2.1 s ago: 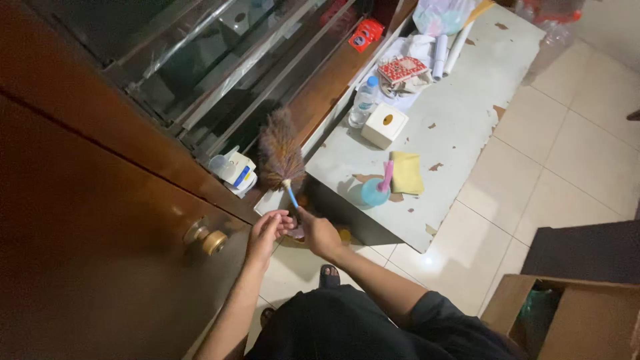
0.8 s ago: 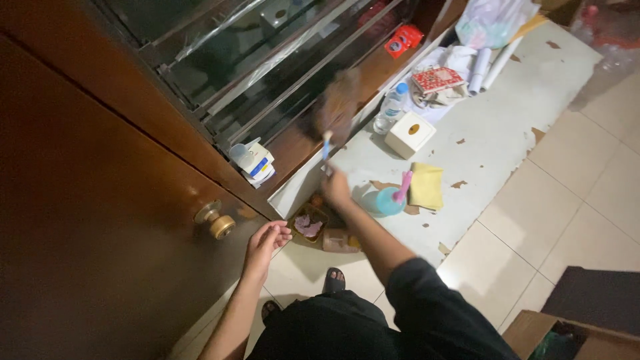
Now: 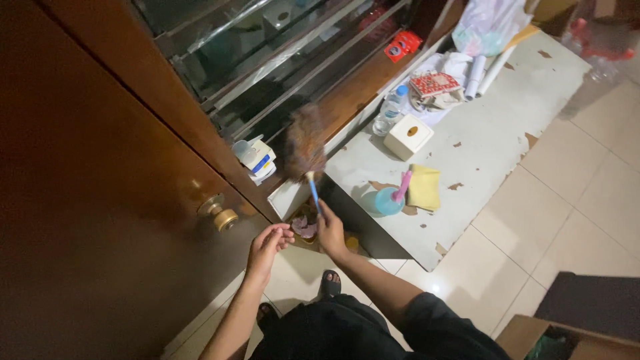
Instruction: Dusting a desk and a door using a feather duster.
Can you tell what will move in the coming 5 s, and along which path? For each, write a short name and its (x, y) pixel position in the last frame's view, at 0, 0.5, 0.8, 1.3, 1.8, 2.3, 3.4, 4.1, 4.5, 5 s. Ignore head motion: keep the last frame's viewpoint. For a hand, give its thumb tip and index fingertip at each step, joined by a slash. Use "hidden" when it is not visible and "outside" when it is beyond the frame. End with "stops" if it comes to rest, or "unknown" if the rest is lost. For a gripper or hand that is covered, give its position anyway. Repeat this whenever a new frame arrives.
brown feather duster with blue handle: (307, 153) (355, 81) (326, 116) (322, 134) (365, 75) (292, 153) (299, 155) (353, 85) (294, 150) (351, 90)
left hand: (278, 229)/(288, 228) (270, 240)/(278, 238) (278, 233)/(287, 231) (288, 222)/(297, 221) (264, 229)/(274, 228) (288, 213)/(296, 213) (290, 193)/(297, 191) (271, 211)/(278, 209) (277, 209)/(285, 207) (274, 215)/(282, 214)
right hand: (317, 216)/(318, 201) (354, 123)/(351, 113) (323, 179)/(326, 164) (330, 197)/(328, 179) (350, 120)/(354, 111) (302, 228)/(303, 202) (317, 220)/(313, 198) (343, 129)/(344, 118) (307, 219)/(303, 198) (339, 131)/(340, 127)

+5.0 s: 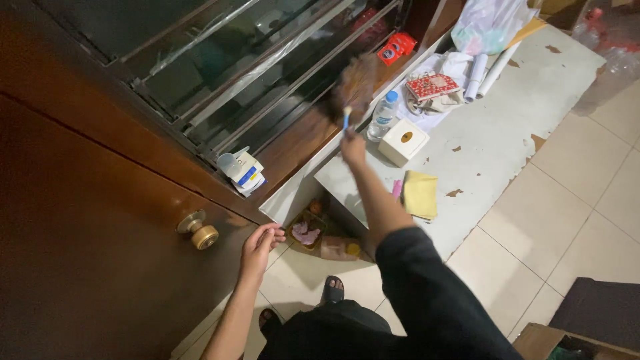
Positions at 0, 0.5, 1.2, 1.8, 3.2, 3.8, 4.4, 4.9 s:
brown feather duster with blue handle: (354, 95) (309, 150) (354, 91) (308, 143) (283, 168) (323, 121) (311, 132) (326, 117)
left hand: (271, 230)/(279, 227) (270, 234)/(278, 231) (270, 239)/(277, 235) (274, 234)/(283, 231) (272, 239)/(271, 224) (316, 169)/(317, 156) (300, 190)/(298, 174) (312, 164)/(313, 155)
right hand: (342, 138)/(344, 133) (310, 221)/(311, 198) (344, 137)/(347, 127) (318, 204)/(318, 188) (333, 227)/(325, 215) (334, 220)/(331, 207) (341, 242)/(342, 228) (350, 212)/(346, 198)

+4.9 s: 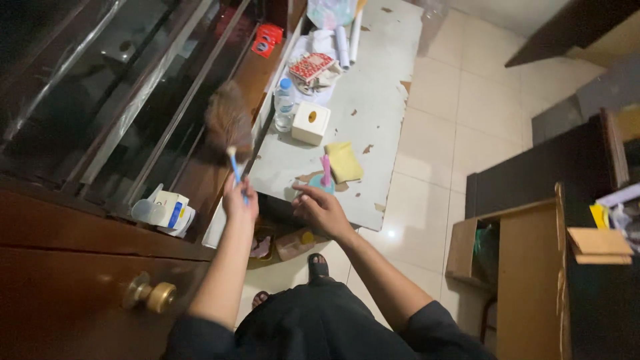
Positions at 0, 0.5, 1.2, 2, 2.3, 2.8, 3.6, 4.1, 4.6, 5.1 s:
brown feather duster with blue handle: (229, 129) (215, 153) (227, 112) (199, 206) (206, 168) (208, 206) (270, 226) (409, 217) (445, 220) (395, 183)
left hand: (238, 179)/(234, 171) (226, 220)/(218, 210) (235, 163)/(232, 155) (232, 275)/(222, 266) (224, 229)/(217, 219) (224, 273)/(227, 265) (296, 330)/(304, 315) (408, 328)/(410, 317) (464, 314)/(466, 308) (395, 261)/(393, 250)
right hand: (303, 198)/(293, 188) (302, 169)/(290, 163) (309, 175)/(297, 169) (294, 198)/(279, 194) (302, 207)/(288, 201) (288, 263)/(275, 254) (324, 329)/(311, 310) (409, 341)/(401, 337) (462, 324)/(453, 320) (425, 262)/(416, 259)

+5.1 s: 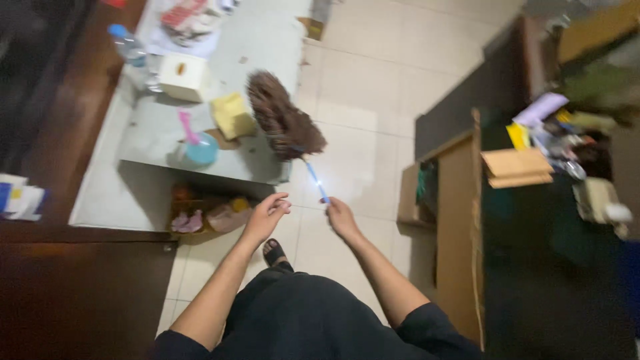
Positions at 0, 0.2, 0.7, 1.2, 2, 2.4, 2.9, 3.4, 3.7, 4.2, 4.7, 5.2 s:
brown feather duster with blue handle: (290, 127) (276, 136) (286, 97) (267, 72) (267, 54) (294, 11) (287, 11) (292, 15) (277, 41) (280, 42) (273, 49) (268, 47)
left hand: (286, 206)/(287, 196) (245, 193)/(247, 185) (229, 169)/(230, 161) (254, 130)/(244, 123) (264, 135)/(243, 123) (260, 136)/(241, 128) (251, 145)/(235, 142) (244, 149)/(231, 147) (238, 136)/(230, 131) (245, 121)/(237, 116) (245, 115)/(240, 108) (246, 92)/(241, 87)
right hand: (329, 205)/(321, 203) (320, 188)/(319, 189) (335, 135)/(335, 133) (327, 82)/(325, 83) (330, 60)/(326, 61) (334, 48)/(334, 51) (329, 48)/(328, 51) (337, 52)/(334, 52) (338, 57)/(335, 57) (336, 68)/(334, 70) (334, 65)/(331, 68) (333, 50)/(330, 51)

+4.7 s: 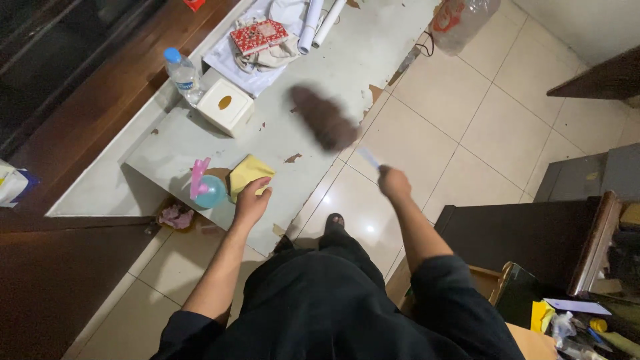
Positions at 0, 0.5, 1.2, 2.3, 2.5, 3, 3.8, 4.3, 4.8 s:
brown feather duster with blue handle: (332, 125) (328, 120) (416, 36) (384, 21) (410, 13) (392, 53) (359, 89) (341, 114) (283, 131)
left hand: (270, 189)/(268, 178) (281, 166)/(280, 157) (308, 137)/(305, 128) (326, 122)/(321, 116) (330, 121)/(327, 115) (321, 126)/(319, 120) (274, 165)/(274, 156) (256, 188)/(257, 177) (261, 196)/(261, 184)
right hand: (383, 171)/(380, 169) (390, 154)/(386, 151) (434, 89)/(430, 90) (420, 65)/(414, 67) (432, 61)/(429, 60) (430, 99)/(424, 98) (386, 142)/(386, 138) (371, 168)/(373, 162) (335, 170)/(333, 166)

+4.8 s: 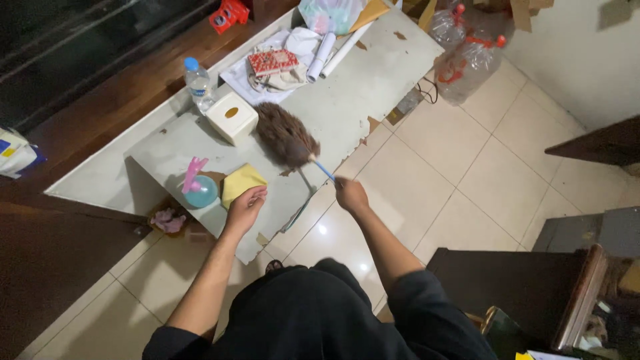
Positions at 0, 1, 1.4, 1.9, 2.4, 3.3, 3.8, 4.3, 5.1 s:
brown feather duster with blue handle: (292, 141) (354, 150) (323, 175) (329, 176) (340, 161) (382, 129) (371, 137) (361, 142) (307, 167)
left hand: (263, 198)/(264, 187) (289, 193)/(290, 184) (295, 196)/(296, 186) (302, 203)/(302, 193) (311, 198)/(312, 188) (293, 182)/(295, 172) (279, 180)/(282, 170) (270, 185)/(273, 176) (272, 188)/(276, 180)
right hand: (336, 184)/(334, 180) (400, 191)/(397, 186) (392, 197)/(386, 193) (396, 196)/(390, 192) (398, 194)/(392, 189) (404, 181)/(400, 178) (389, 190)/(387, 188) (379, 198)/(378, 195) (353, 217)/(350, 217)

